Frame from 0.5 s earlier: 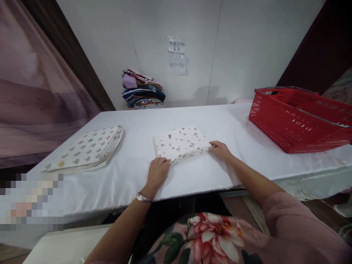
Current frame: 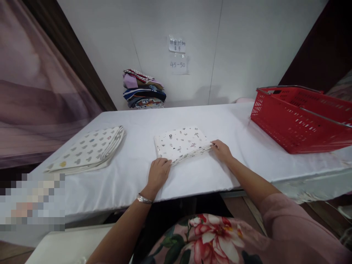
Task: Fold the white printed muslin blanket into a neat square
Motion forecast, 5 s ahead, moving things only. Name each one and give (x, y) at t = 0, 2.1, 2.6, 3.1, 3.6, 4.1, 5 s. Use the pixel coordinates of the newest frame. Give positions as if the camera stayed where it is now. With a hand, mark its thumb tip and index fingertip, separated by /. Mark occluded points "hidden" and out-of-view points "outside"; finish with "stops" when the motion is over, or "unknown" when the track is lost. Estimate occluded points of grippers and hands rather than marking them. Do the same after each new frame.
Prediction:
white muslin blanket with small animal print: (182, 143) (182, 145) (197, 143) (195, 139) stops
left hand: (170, 165)/(172, 161) (163, 156)/(161, 150) (197, 175)/(196, 168) (169, 149)/(173, 143) (169, 148)/(173, 144) (172, 149)/(176, 144) (170, 148)/(172, 143)
right hand: (212, 145)/(210, 144) (199, 141)/(201, 135) (207, 127)/(205, 122) (191, 155)/(190, 154) stops

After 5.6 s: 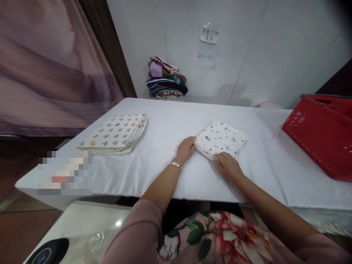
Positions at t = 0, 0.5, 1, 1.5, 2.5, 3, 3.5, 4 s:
white muslin blanket with small animal print: (221, 141) (221, 140) (220, 140) (221, 140) (217, 143) (199, 150) (201, 150) (207, 151)
left hand: (192, 146)/(196, 138) (193, 144)/(198, 140) (193, 147)/(197, 138) (195, 147)/(195, 137) (191, 143)/(195, 137) (173, 133)/(173, 130) (176, 142)/(175, 143) (181, 152)/(176, 149)

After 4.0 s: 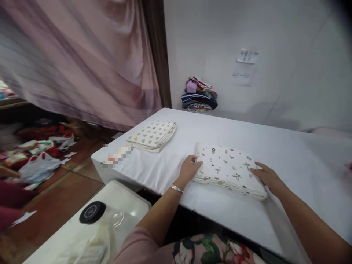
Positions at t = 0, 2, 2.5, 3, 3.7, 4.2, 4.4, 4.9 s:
left hand: (201, 162)/(197, 158) (205, 150)/(196, 144) (203, 164)/(195, 152) (201, 164)/(195, 160) (198, 146)/(202, 142) (197, 147)/(203, 145) stops

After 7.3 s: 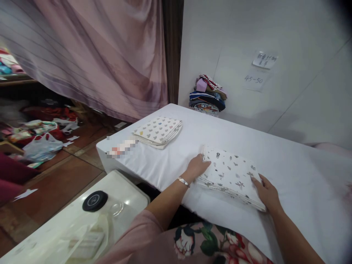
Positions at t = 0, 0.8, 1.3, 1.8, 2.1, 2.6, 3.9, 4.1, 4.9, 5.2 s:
white muslin blanket with small animal print: (229, 176) (229, 175) (229, 175) (227, 173) (225, 172) (226, 171) (230, 166) stops
left hand: (210, 162)/(204, 158) (211, 161)/(202, 152) (204, 166)/(200, 158) (214, 158)/(210, 149) (211, 158)/(208, 150) (207, 159)/(201, 150) (203, 173)/(208, 171) (204, 172)/(208, 172) (200, 173)/(206, 172) (200, 175)/(207, 174)
right hand: (253, 177)/(257, 174) (253, 177)/(257, 175) (253, 178)/(255, 174) (239, 171)/(242, 163) (237, 172)/(241, 164) (254, 184)/(260, 177) (259, 195)/(254, 185) (262, 197)/(256, 186) stops

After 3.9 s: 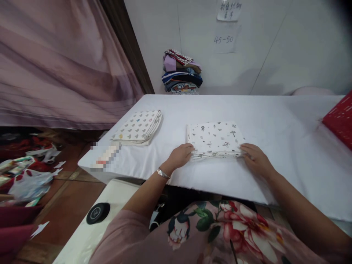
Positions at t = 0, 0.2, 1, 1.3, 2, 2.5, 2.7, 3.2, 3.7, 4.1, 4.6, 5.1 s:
left hand: (191, 154)/(196, 150) (192, 153)/(196, 151) (189, 155)/(195, 152) (189, 156)/(195, 154) (191, 156)/(195, 153) (191, 160)/(195, 156) (192, 160)/(196, 157) (192, 159)/(195, 157) (196, 158)/(195, 158) (204, 155)/(204, 154) (203, 155)/(203, 157) (202, 159)/(203, 157)
right hand: (244, 155)/(239, 148) (247, 156)/(241, 148) (247, 156)/(240, 148) (247, 155)/(241, 148) (247, 155)/(241, 149) (248, 154)/(240, 148) (248, 154)/(241, 148) (249, 152)/(243, 148) (249, 153)/(243, 149) (234, 151)/(228, 150) (236, 153)/(230, 152) (237, 155)/(231, 152)

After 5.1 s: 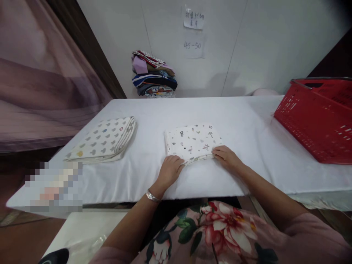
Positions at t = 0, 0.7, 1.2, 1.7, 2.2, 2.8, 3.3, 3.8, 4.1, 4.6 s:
left hand: (184, 166)/(185, 164) (176, 163)/(180, 161) (174, 150)/(172, 142) (171, 152)/(169, 143) (168, 155)/(165, 149) (176, 163)/(172, 167) stops
right hand: (216, 156)/(210, 154) (179, 161)/(175, 153) (180, 157)/(176, 150) (167, 143)/(167, 136) (169, 141)/(168, 135) (223, 143)/(223, 139) (222, 146)/(222, 143) stops

